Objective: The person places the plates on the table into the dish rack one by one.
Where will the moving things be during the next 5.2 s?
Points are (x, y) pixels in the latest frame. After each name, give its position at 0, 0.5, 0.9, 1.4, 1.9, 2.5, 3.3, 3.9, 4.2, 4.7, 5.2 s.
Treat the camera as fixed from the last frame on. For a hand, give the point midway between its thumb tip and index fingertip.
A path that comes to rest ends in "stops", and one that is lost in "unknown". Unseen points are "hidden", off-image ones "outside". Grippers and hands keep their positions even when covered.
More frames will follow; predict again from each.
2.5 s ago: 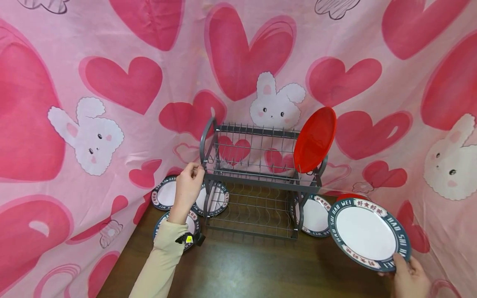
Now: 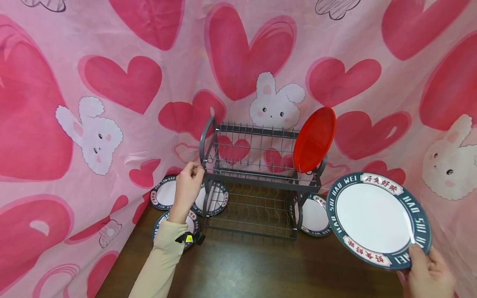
white plate with dark teal lettered rim: hidden hidden (380, 215) (380, 208) (374, 199) (367, 190) (361, 173) (347, 155) (339, 147) (330, 137) (322, 131)

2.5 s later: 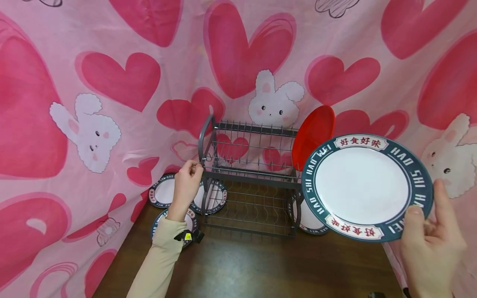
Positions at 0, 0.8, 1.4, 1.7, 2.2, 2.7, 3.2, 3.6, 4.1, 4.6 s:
white plate with dark teal lettered rim: (366, 188) (360, 171) (346, 154) (339, 146) (329, 136) (321, 130) (311, 129) (307, 132) (302, 135) (300, 136)
right hand: (434, 195) (423, 174) (402, 152) (388, 141) (368, 125) (351, 114) (331, 110) (323, 112) (316, 116) (313, 116)

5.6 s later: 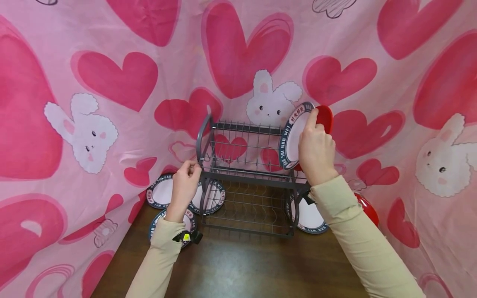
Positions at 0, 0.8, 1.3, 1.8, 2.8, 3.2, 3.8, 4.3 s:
right hand: (311, 119) (312, 117) (313, 117) (316, 123) (330, 143) (337, 153) (341, 166) (345, 176)

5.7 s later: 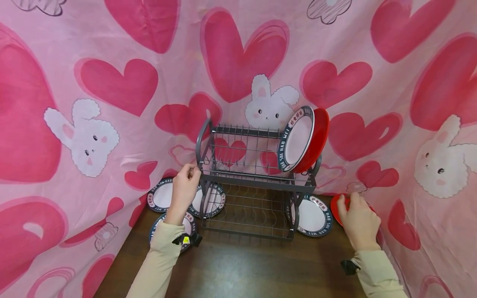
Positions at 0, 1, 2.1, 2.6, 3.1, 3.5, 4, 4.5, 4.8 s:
right hand: (348, 202) (347, 214) (341, 222) (338, 224) (336, 228) (335, 232) (331, 235) stops

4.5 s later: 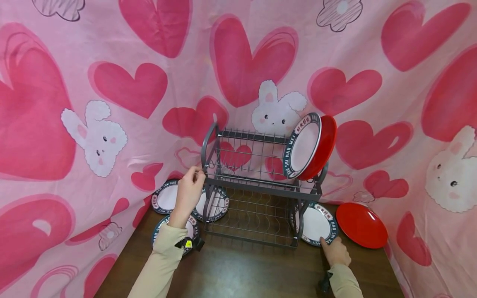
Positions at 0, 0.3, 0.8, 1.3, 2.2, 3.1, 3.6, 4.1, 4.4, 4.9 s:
white plate with dark teal lettered rim: (314, 224) (314, 224) (315, 226) (317, 225) (322, 226) (329, 226) (333, 226) (335, 225) (337, 225) (343, 226)
right hand: (332, 244) (334, 245) (335, 245) (341, 238) (349, 232) (360, 234) (365, 235) (369, 236) (374, 236) (379, 238)

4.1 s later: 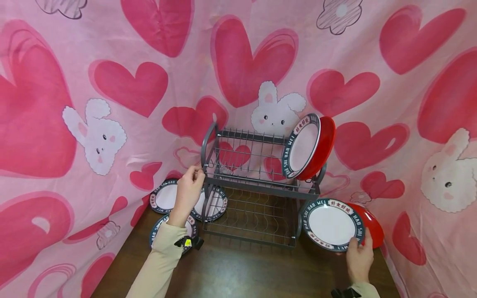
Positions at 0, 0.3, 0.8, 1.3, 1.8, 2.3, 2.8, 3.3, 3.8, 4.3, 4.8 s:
white plate with dark teal lettered rim: (332, 225) (335, 225) (340, 225) (345, 225) (348, 225) (352, 226) (358, 226) (363, 226) (367, 226) (372, 225) (374, 225)
right hand: (366, 235) (370, 236) (376, 238) (381, 237) (387, 239) (393, 238) (405, 240) (411, 239) (418, 237) (428, 237) (432, 238)

